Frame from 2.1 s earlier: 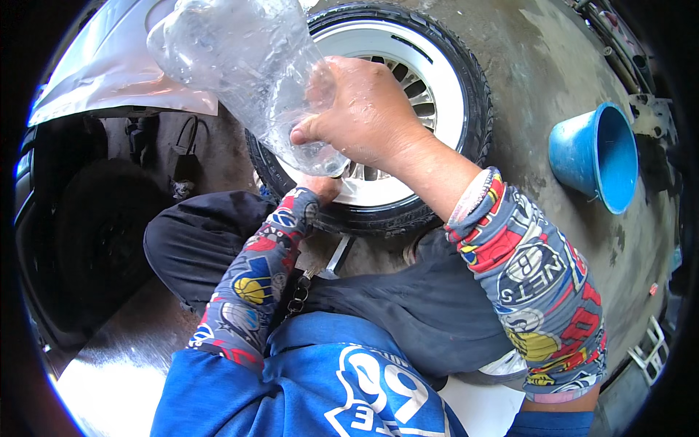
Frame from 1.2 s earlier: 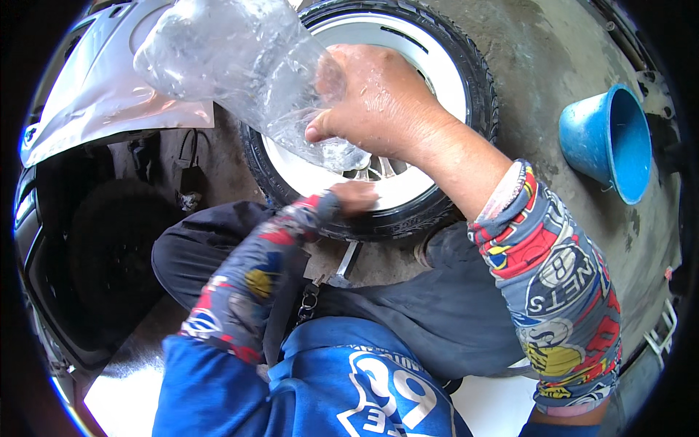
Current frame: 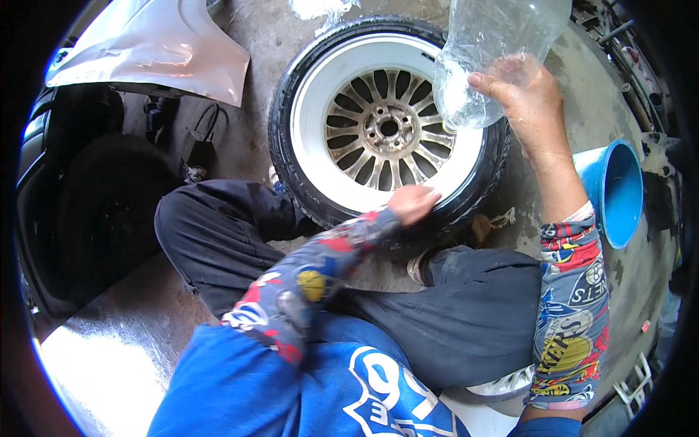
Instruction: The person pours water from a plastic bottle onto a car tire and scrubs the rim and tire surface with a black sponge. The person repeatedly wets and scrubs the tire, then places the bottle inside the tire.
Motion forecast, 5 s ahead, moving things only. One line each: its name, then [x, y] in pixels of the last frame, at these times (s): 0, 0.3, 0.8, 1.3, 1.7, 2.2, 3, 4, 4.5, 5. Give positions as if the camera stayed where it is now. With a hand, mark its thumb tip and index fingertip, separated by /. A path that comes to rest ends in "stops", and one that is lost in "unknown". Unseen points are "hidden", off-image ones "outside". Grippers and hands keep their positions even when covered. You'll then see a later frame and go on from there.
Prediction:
clear plastic bottle: [497, 49] [480, 24] outside outside outside [567, 15] [556, 50] [606, 127] [569, 93] [563, 75]
black and yellow sponge: hidden [299, 134] [307, 146] [318, 137] [290, 129] [339, 107] [354, 140] [349, 107] [355, 122] [419, 131]
left hand: [436, 196]/[432, 189] [321, 157]/[313, 149] [314, 164]/[313, 149] [317, 144]/[325, 138] [284, 115]/[303, 118] [327, 90]/[341, 95] [343, 122]/[359, 125] [341, 135]/[341, 94] [345, 111]/[359, 111] [384, 175]/[381, 175]
right hand: [473, 75]/[502, 61] [443, 48]/[470, 27] outside outside outside [515, 57]/[552, 56] [501, 95]/[541, 84] [564, 141]/[589, 130] [522, 129]/[547, 115] [519, 123]/[543, 110]

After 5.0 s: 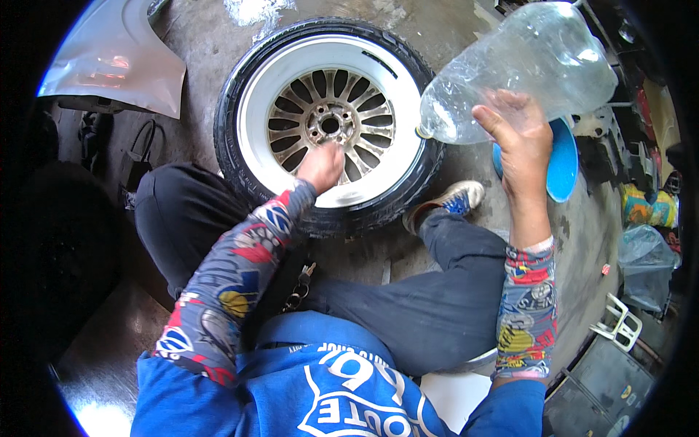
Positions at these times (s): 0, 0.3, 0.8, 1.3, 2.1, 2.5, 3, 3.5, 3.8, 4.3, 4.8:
clear plastic bottle: [519, 71] [535, 68] [513, 31] [545, 34] [533, 30] [510, 16] [523, 21] [542, 23] [527, 26] [504, 26] [481, 27]
black and yellow sponge: [379, 111] [398, 112] [419, 114] [394, 123] [405, 97] [407, 102] [404, 102] [402, 81] [377, 45] hidden hidden
left hand: [342, 152]/[338, 152] [413, 151]/[399, 156] [440, 142]/[418, 113] [398, 131]/[392, 124] [414, 103]/[406, 98] [414, 103]/[406, 95] [411, 100]/[402, 93] [406, 75]/[396, 71] [389, 51]/[381, 49] [408, 69]/[410, 50] [312, 185]/[300, 172]
right hand: [477, 109]/[497, 96] [519, 80]/[533, 74] [509, 43]/[522, 38] [517, 37]/[530, 38] [511, 25]/[522, 29] [501, 17]/[513, 24] [507, 19]/[516, 22] [519, 14]/[529, 16] [511, 20]/[517, 19] [502, 17]/[517, 20] [479, 17]/[493, 11]

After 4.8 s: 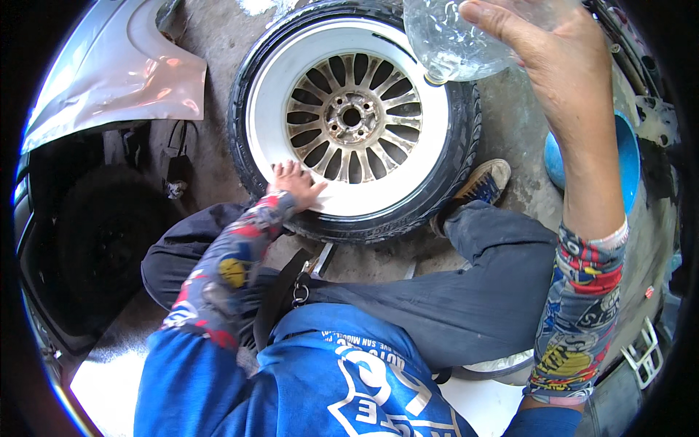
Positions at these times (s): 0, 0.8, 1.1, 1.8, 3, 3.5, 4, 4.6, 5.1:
clear plastic bottle: [475, 24] [314, 66] [315, 62] [293, 43] [272, 2] [269, 27] [266, 41] [248, 73] [217, 74]
left hand: [330, 194]/[320, 178] [327, 198]/[322, 189] [338, 195]/[335, 186] [324, 195]/[323, 191] [324, 196]/[332, 179] [312, 190]/[309, 181] [307, 186]/[307, 171] [310, 170]/[306, 155] [302, 168]/[299, 155]
right hand: [468, 7]/outside [320, 122]/[351, 89] [323, 114]/[355, 85] [327, 111]/[357, 81] [309, 95]/[345, 68] [302, 97]/[338, 69] [290, 102]/[326, 72] [274, 142]/[298, 114] [258, 142]/[277, 110]

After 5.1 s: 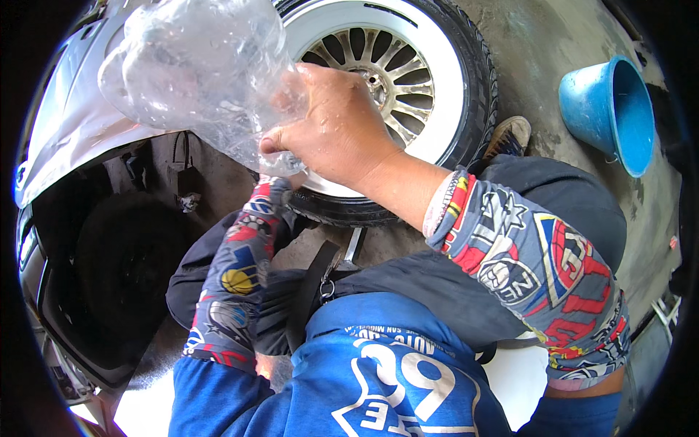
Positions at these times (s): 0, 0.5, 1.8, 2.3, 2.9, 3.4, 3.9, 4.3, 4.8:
clear plastic bottle: [208, 76] [243, 48] [285, 33] [191, 49] [257, 15] outside outside hidden outside
black and yellow sponge: hidden hidden hidden [274, 112] [268, 109] [264, 99] [291, 156] [314, 179] [308, 123]
left hand: [318, 155]/[312, 143] [326, 149]/[322, 140] [359, 171]/[348, 169] [257, 90]/[257, 84] [298, 132]/[291, 116] [278, 113]/[272, 111] [293, 165]/[294, 158] [301, 177]/[308, 165] [293, 123]/[309, 115]
right hand: [269, 139]/[283, 101] [300, 108]/[320, 75] [303, 84]/[334, 46] [205, 91]/[226, 49] [250, 63]/[278, 33] outside outside [288, 37]/outside [214, 35]/outside

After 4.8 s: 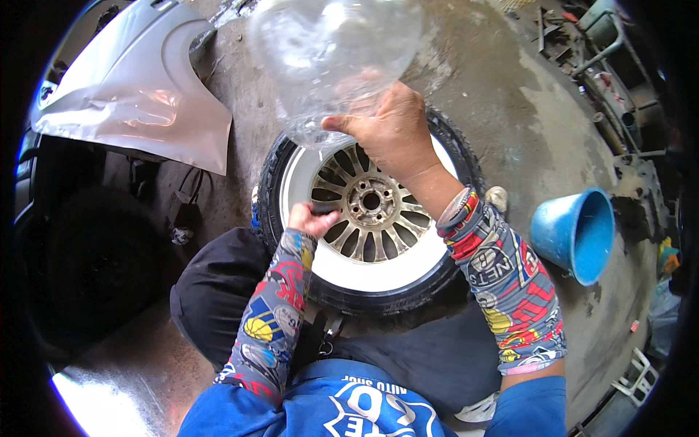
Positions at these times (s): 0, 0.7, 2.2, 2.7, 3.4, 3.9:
clear plastic bottle: [333, 60] [364, 65] [400, 86] [400, 94] [397, 100] [430, 89]
black and yellow sponge: [324, 208] [339, 144] [308, 162] [317, 148] [330, 142] [344, 126]
left hand: [313, 203]/[327, 201] [338, 143]/[334, 136] [301, 161]/[313, 173] [329, 141]/[332, 150] [325, 126]/[330, 131] [349, 129]/[345, 119]
right hand: [326, 123]/[355, 91] [371, 81]/[381, 66] [397, 96]/[406, 85] [403, 102]/[406, 90] [406, 101]/[407, 93] [445, 76]/[445, 60]

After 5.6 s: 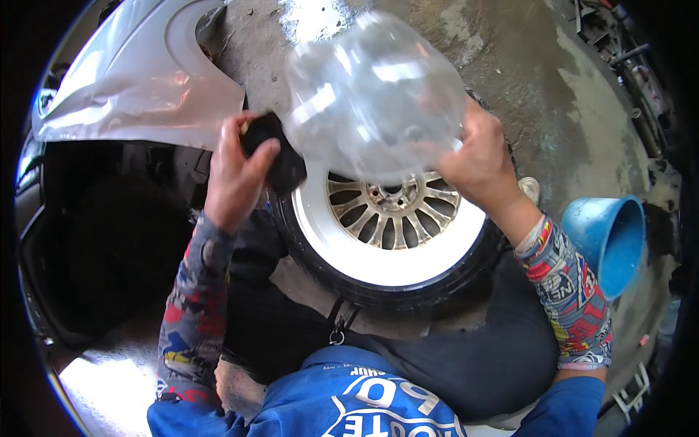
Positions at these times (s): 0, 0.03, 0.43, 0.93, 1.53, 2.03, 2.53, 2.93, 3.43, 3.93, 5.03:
clear plastic bottle: [374, 101] [356, 81] [308, 203] [292, 178] [337, 168] [449, 223] [233, 26] [131, 92] [161, 109] [172, 113] [208, 93]
black and yellow sponge: [273, 151] [267, 142] [274, 124] [286, 96] hidden hidden [457, 117] [386, 157] [339, 151] [376, 121] [368, 134]
left hand: [272, 135]/[256, 116] [272, 130]/[255, 108] [251, 154]/[274, 114] [174, 102]/[224, 67] [300, 174]/[308, 74] [356, 317]/[394, 176] [267, 169]/[263, 58] [199, 109]/[182, 77] [163, 123]/[165, 102] [153, 119]/[157, 100] [187, 97]/[177, 74]
right hand: [417, 146]/[429, 108] [408, 147]/[418, 103] [356, 237]/[349, 183] [391, 220]/[397, 188] [369, 241]/[409, 163] [437, 249]/[445, 105] [464, 124]/[475, 151] [393, 155]/[394, 165] [340, 144]/[348, 139] [361, 133]/[364, 131] [355, 143]/[361, 139]

